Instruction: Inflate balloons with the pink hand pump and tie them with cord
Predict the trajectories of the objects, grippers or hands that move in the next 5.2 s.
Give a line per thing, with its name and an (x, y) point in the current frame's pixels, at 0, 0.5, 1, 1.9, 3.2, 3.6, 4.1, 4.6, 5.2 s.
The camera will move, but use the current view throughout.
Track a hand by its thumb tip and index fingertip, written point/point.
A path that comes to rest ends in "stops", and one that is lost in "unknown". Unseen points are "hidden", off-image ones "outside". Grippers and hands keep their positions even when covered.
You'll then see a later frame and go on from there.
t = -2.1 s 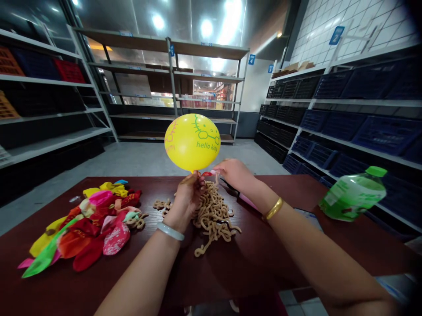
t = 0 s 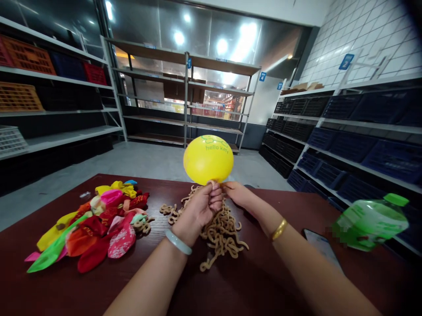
yellow Hello Kitty balloon: (208, 160) (212, 154) (223, 163) (227, 165) (225, 159) (224, 159) (228, 157) (226, 157) (221, 156)
short piece of beige cord: (216, 184) (220, 185) (217, 188) (224, 201) (227, 198) (227, 198) (226, 198) (232, 195) (236, 192)
left hand: (220, 183)/(214, 189) (221, 186)/(214, 190) (219, 185)/(217, 190) (222, 195)/(223, 199) (227, 194)/(230, 198) (227, 195)/(228, 198) (225, 196)/(227, 199) (231, 192)/(232, 198) (234, 192)/(229, 199)
right hand: (219, 188)/(220, 193) (215, 190)/(212, 186) (220, 192)/(218, 195) (228, 195)/(227, 196) (230, 192)/(231, 193) (229, 193)/(231, 194) (230, 195)/(229, 196) (237, 185)/(236, 190) (240, 184)/(237, 186)

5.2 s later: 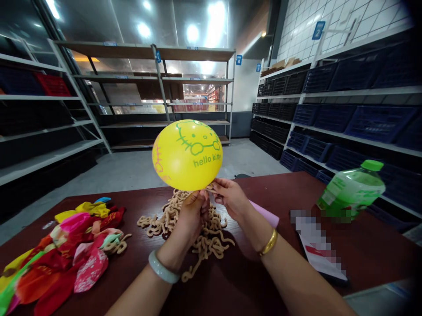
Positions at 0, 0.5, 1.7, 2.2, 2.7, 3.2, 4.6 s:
yellow Hello Kitty balloon: (187, 155) (186, 163) (182, 166) (174, 165) hidden hidden hidden
pink Happy Birthday balloon: (91, 270) (91, 270) (91, 270) (91, 270) (91, 270) (88, 221) (170, 184)
pink hand pump with black nozzle: (259, 212) (259, 212) (259, 212) hidden hidden hidden (224, 192)
short piece of beige cord: (210, 191) (207, 192) (201, 195) hidden hidden hidden hidden
left hand: (207, 192)/(204, 200) (208, 191)/(204, 200) (199, 187)/(200, 198) (187, 190)/(188, 194) unknown
right hand: (211, 182)/(211, 184) (206, 187)/(207, 192) (201, 187)/(201, 190) (185, 159)/(187, 162) (103, 251)/(93, 249) (82, 222)/(81, 225) (225, 202)/(229, 193)

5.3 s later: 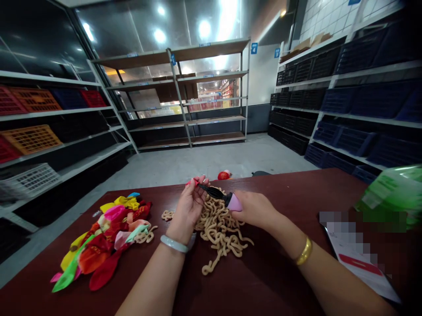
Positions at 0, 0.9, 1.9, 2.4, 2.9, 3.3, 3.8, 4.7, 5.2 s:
pink Happy Birthday balloon: (196, 183) (197, 177) (198, 177) (200, 177) (197, 181) (192, 186) (146, 175) (138, 177) (160, 180)
pink hand pump with black nozzle: (235, 203) (244, 204) (248, 208) (249, 205) (246, 209) (232, 212) (208, 207) (215, 205) (238, 202)
left hand: (196, 180)/(197, 180) (199, 178)/(207, 171) (206, 181)/(208, 179) (210, 182)/(214, 180) (209, 180)/(213, 181) (202, 181)/(202, 186) (156, 177)/(159, 182) (164, 177)/(164, 183) (191, 182)/(191, 188)
right hand: (234, 211)/(237, 202) (230, 211)/(232, 201) (232, 215)/(227, 202) (232, 213)/(230, 199) (230, 216)/(225, 201) (226, 223)/(224, 199) (225, 219)/(217, 193) (228, 219)/(222, 198) (235, 209)/(238, 199)

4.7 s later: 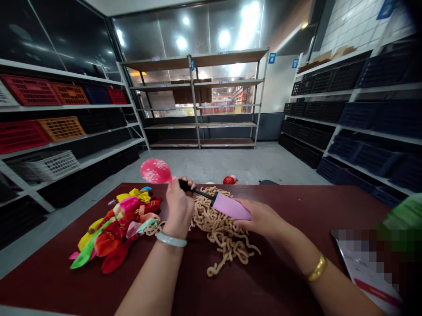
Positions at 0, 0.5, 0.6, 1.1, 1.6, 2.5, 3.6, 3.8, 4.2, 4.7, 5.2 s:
pink Happy Birthday balloon: (156, 171) (177, 177) (187, 177) (170, 171) (180, 173) (154, 169) (153, 168) (159, 169) (187, 172) (155, 168) (179, 173)
pink hand pump with black nozzle: (228, 206) (248, 208) (244, 208) (240, 211) (242, 213) (242, 214) (242, 214) (247, 212) (243, 212) (242, 212) (249, 210)
left hand: (180, 174)/(178, 180) (204, 182)/(204, 187) (212, 184)/(212, 190) (196, 177)/(194, 183) (204, 180)/(203, 186) (184, 174)/(181, 178) (188, 175)/(185, 180) (190, 176)/(186, 181) (217, 186)/(218, 192) (192, 176)/(190, 181) (211, 184)/(209, 190)
right hand: (237, 223)/(232, 201) (244, 214)/(248, 204) (241, 215)/(246, 206) (236, 217)/(241, 208) (239, 224)/(242, 213) (240, 224)/(243, 213) (239, 225)/(242, 214) (244, 224)/(248, 213) (238, 221)/(242, 210) (237, 220)/(242, 211) (246, 219)/(250, 209)

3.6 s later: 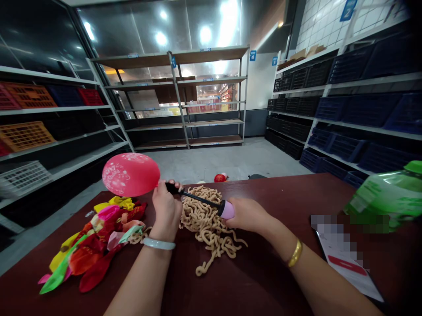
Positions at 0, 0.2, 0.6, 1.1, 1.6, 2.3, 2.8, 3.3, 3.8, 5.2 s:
pink Happy Birthday balloon: (131, 174) (137, 175) (168, 175) (131, 173) (159, 177) (125, 177) (164, 172) (148, 169) (146, 176) (171, 176)
pink hand pump with black nozzle: (229, 211) (233, 209) (229, 208) (228, 209) (235, 207) (232, 206) (232, 208) (229, 206) (236, 206) (230, 208)
left hand: (171, 178)/(167, 183) (173, 178)/(169, 184) (201, 186)/(202, 192) (174, 178)/(172, 184) (194, 185)/(194, 191) (171, 178)/(169, 182) (197, 185)/(199, 189) (186, 181)/(186, 186) (186, 182)/(187, 187) (204, 191)/(207, 195)
right hand: (226, 222)/(229, 210) (230, 220)/(234, 209) (224, 218)/(229, 207) (223, 218)/(229, 207) (233, 215)/(236, 205) (230, 214)/(235, 205) (228, 216)/(233, 206) (224, 214)/(230, 204) (232, 213)/(237, 203) (227, 218)/(231, 210)

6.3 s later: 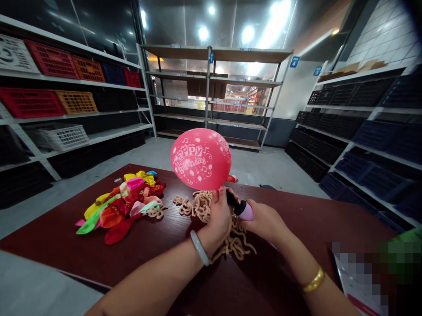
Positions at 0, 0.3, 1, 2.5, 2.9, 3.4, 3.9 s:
pink Happy Birthday balloon: (200, 159) (177, 152) (193, 159) (192, 161) (187, 153) (203, 144) (189, 146)
pink hand pump with black nozzle: (246, 212) (246, 210) (248, 212) (244, 210) (248, 209) (266, 211) (268, 219)
left hand: (228, 186)/(226, 190) (207, 172)/(206, 178) (225, 182)/(224, 187) (224, 183)/(225, 187) (214, 176)/(213, 179) (206, 175)/(206, 181) (208, 172)/(207, 173)
right hand: (239, 220)/(244, 212) (241, 220)/(245, 212) (244, 222)/(247, 213) (239, 218)/(241, 204) (242, 217)/(246, 206) (257, 212)/(267, 208) (252, 200)/(249, 194)

